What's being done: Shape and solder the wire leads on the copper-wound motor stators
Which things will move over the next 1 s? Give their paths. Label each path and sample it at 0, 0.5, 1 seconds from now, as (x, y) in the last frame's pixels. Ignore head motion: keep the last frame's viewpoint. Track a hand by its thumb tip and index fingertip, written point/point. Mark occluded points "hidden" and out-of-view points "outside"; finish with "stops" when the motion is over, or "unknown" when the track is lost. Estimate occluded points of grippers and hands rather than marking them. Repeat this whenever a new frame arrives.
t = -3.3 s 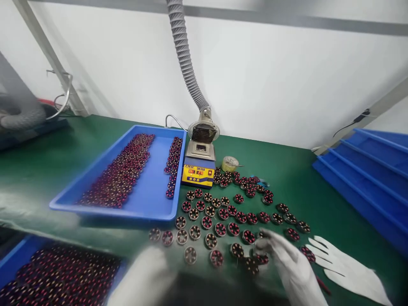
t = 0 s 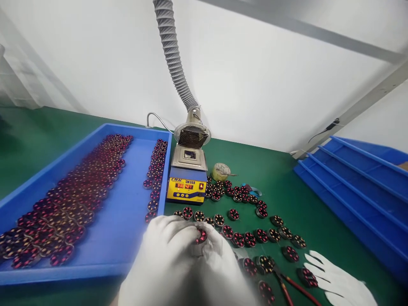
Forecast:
left hand: (192, 242)/(200, 234) (187, 225)/(193, 222) (197, 226)/(198, 228)
right hand: (207, 248)/(200, 225) (217, 243)/(202, 223) (216, 246)/(203, 225)

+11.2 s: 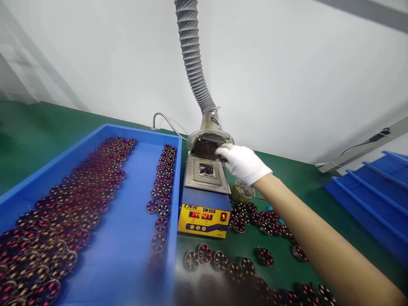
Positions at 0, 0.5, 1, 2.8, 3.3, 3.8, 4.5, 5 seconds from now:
copper-wound motor stator: (222, 156) (233, 174) (257, 294) (121, 171) hidden hidden hidden hidden
copper-wound motor stator: (152, 207) (152, 207) (152, 207) (152, 207) (146, 210) (176, 293) outside outside
right hand: (225, 158)/(218, 153) (236, 173)/(232, 166) (286, 289)/(236, 254) unknown

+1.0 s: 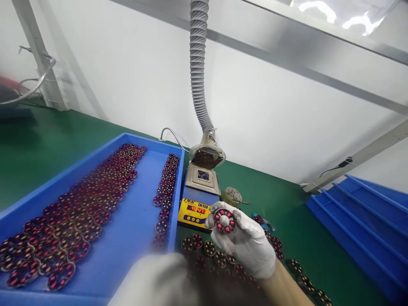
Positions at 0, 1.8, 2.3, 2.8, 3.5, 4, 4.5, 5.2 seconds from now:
copper-wound motor stator: (224, 221) (137, 170) hidden hidden hidden hidden hidden hidden
copper-wound motor stator: (157, 201) (157, 201) (154, 202) (180, 240) outside (225, 296) (227, 296) (230, 297)

